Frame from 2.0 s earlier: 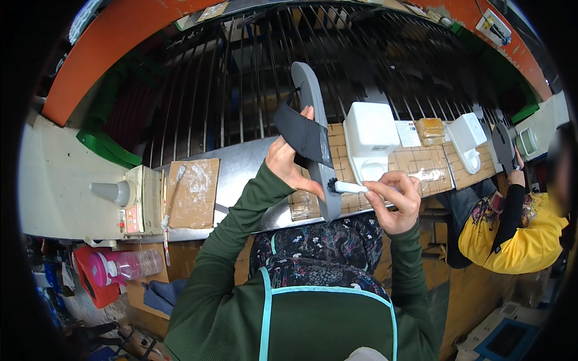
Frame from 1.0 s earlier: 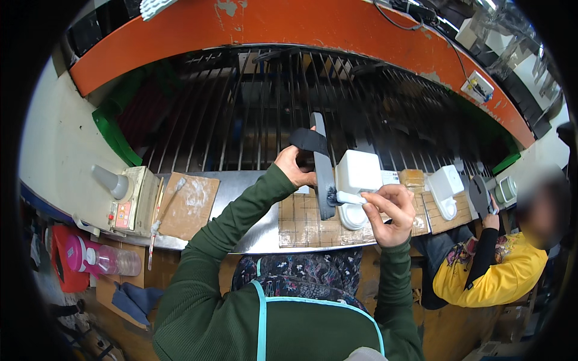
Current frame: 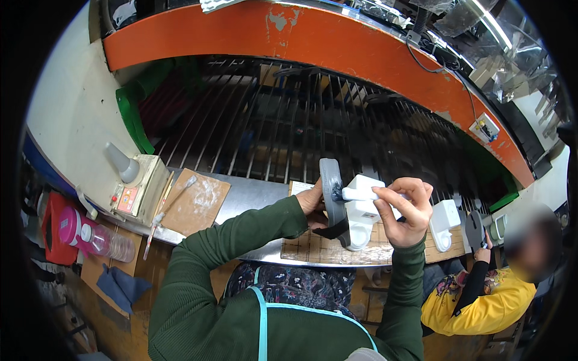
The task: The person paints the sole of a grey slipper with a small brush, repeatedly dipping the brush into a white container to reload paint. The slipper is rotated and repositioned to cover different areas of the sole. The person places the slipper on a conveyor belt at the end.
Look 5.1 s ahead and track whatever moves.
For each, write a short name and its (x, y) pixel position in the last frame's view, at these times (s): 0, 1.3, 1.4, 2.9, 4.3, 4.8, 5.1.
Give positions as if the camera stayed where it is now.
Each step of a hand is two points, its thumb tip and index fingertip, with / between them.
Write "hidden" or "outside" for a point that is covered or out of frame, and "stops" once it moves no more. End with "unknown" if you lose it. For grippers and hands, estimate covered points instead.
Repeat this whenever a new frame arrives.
grey slipper with black strap: (334, 203) (332, 253) stops
small white brush: (367, 194) (350, 224) (350, 224) (355, 209) (352, 219) (355, 216) (350, 220)
left hand: (320, 171)/(343, 196) (311, 203)/(334, 234) (311, 202)/(335, 234) (319, 203)/(337, 244) (318, 205)/(340, 239) (318, 207)/(341, 240) (315, 203)/(336, 242)
right hand: (374, 203)/(378, 188) (357, 228)/(357, 217) (357, 228)/(357, 218) (361, 214)/(362, 204) (360, 221)/(361, 211) (361, 219)/(363, 209) (358, 222)/(358, 212)

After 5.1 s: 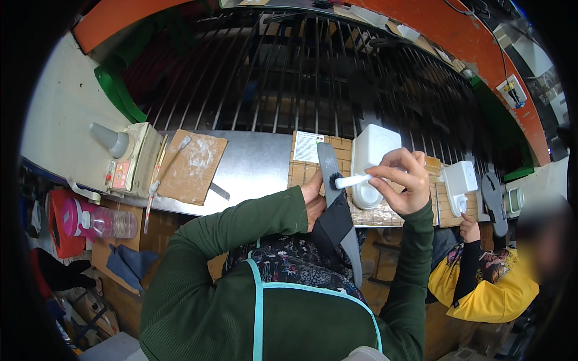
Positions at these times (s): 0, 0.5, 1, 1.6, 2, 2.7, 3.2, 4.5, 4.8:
grey slipper with black strap: (339, 218) (312, 182) (286, 127) (294, 125) (288, 137) (293, 152) (304, 138) (294, 162) (313, 173)
small white brush: (361, 179) (398, 204) (351, 184) (345, 190) (315, 187) (402, 196) (377, 224) (380, 212) (378, 209)
left hand: (321, 157)/(345, 200) (301, 159)/(327, 169) (296, 148)/(278, 96) (303, 158)/(292, 103) (272, 139)/(285, 116) (249, 144)/(277, 136) (275, 176)/(277, 136) (271, 161)/(281, 149) (298, 172)/(301, 163)
right hand: (371, 182)/(372, 170) (398, 203)/(396, 191) (352, 188)/(354, 179) (348, 192)/(349, 181) (321, 194)/(326, 183) (394, 194)/(380, 182) (361, 212)/(356, 189) (385, 213)/(384, 215) (381, 215)/(378, 214)

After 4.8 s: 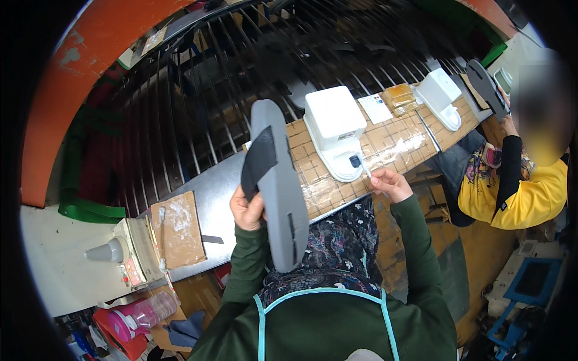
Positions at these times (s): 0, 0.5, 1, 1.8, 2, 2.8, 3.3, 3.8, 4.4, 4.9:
grey slipper with black strap: (275, 180) (296, 174) (296, 175) (298, 176) (297, 177) (294, 170) (290, 166) (287, 158) (282, 151) (277, 145)
small white brush: (367, 171) (330, 180) (337, 148) (335, 152) (334, 154) (332, 166) (331, 168) (330, 170) (325, 177) (318, 184)
left hand: (260, 189)/(259, 177) (294, 199)/(289, 183) (292, 204)/(285, 185) (294, 203)/(285, 185) (292, 200)/(284, 183) (285, 193)/(278, 179) (281, 189)/(276, 172) (279, 180)/(272, 160) (273, 169)/(267, 154) (268, 160)/(260, 150)
right hand: (372, 176)/(369, 176) (335, 188)/(333, 176) (344, 157)/(345, 142) (348, 160)/(345, 145) (347, 161)/(345, 146) (345, 169)/(340, 156) (343, 170)/(338, 157) (340, 174)/(336, 161) (337, 178)/(332, 165) (333, 184)/(327, 172)

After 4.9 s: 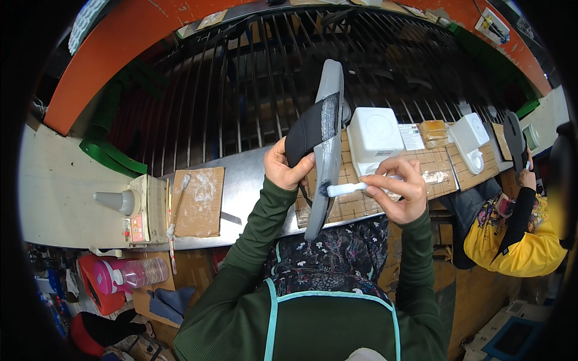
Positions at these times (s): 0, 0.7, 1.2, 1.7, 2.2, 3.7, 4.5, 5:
grey slipper with black strap: (325, 144) (325, 160) (312, 153) (298, 135) (308, 139) (300, 124) (315, 123) (326, 127)
small white brush: (355, 188) (358, 175) (350, 188) (355, 201) (364, 175) (359, 179) (363, 152) (359, 133)
left hand: (314, 155)/(308, 145) (311, 164)/(320, 145) (297, 157)/(297, 135) (305, 156)/(287, 138) (318, 167)/(299, 142) (305, 139)/(288, 122) (308, 116)/(299, 115) (314, 120)/(308, 126)
right hand: (367, 191)/(366, 178) (366, 177)/(366, 167) (356, 194)/(353, 186) (359, 208)/(357, 199) (368, 182)/(371, 169) (366, 186)/(367, 174) (371, 163)/(373, 149) (371, 146)/(371, 131)

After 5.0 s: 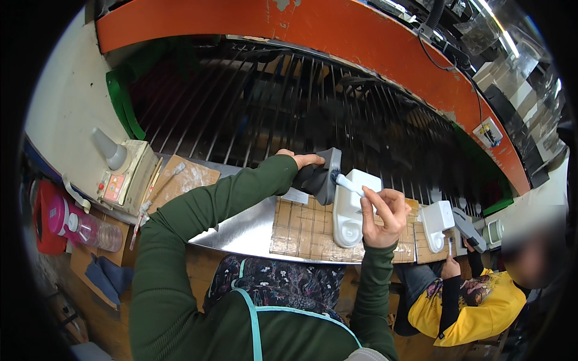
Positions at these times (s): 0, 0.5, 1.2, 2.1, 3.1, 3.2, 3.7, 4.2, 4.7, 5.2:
grey slipper with black strap: (325, 175) (319, 166) (297, 155) (345, 186) (184, 103) (189, 100) hidden hidden hidden (176, 108)
small white brush: (356, 188) (353, 181) (289, 209) (348, 173) (326, 255) (325, 255) (326, 250) stops
grey slipper with black strap: (327, 147) (327, 147) (327, 147) (327, 147) (327, 147) (327, 147) (327, 147) (329, 147) (343, 139) (333, 168)
left hand: (319, 165)/(309, 168) (317, 149)/(319, 161) (274, 153)/(290, 153) (287, 198)/(296, 182) (182, 103)/(175, 110) (182, 103)/(175, 109) (179, 106)/(173, 114) (297, 144)/(286, 160) (288, 154)/(294, 154) (266, 212)/(281, 201)
right hand: (361, 201)/(367, 189) (362, 192)/(365, 179) (300, 218)/(304, 205) (344, 190)/(353, 179) (325, 260)/(318, 255) (325, 260)/(317, 254) (326, 257)/(317, 251) stops

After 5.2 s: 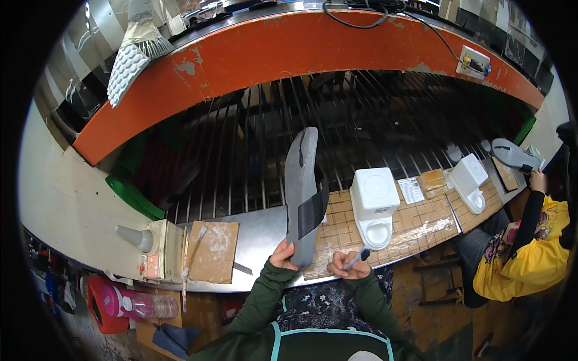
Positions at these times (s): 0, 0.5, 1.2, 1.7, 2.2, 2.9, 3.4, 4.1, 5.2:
small white brush: (354, 261) (353, 260) (394, 207) (386, 178) (379, 168) (346, 157) (349, 158) (333, 185) (398, 243)
grey slipper with black strap: (304, 196) (301, 202) (326, 204) (323, 209) (315, 200) (299, 214) (276, 206) (265, 224) (285, 208)
left hand: (288, 245)/(301, 228) (286, 253)/(301, 238) (305, 265)/(304, 230) (290, 218)/(305, 193) (299, 232)/(279, 164) (294, 199)/(279, 164) (287, 215)/(269, 168) (286, 244)/(286, 197) (307, 238)/(300, 224)
right hand: (355, 265)/(347, 265) (355, 261)/(346, 263) (349, 209)/(347, 182) (351, 188)/(336, 168) (341, 179)/(329, 162) (321, 162)/(308, 160) (312, 176)/(300, 161) (302, 202)/(290, 195) (402, 248)/(404, 246)

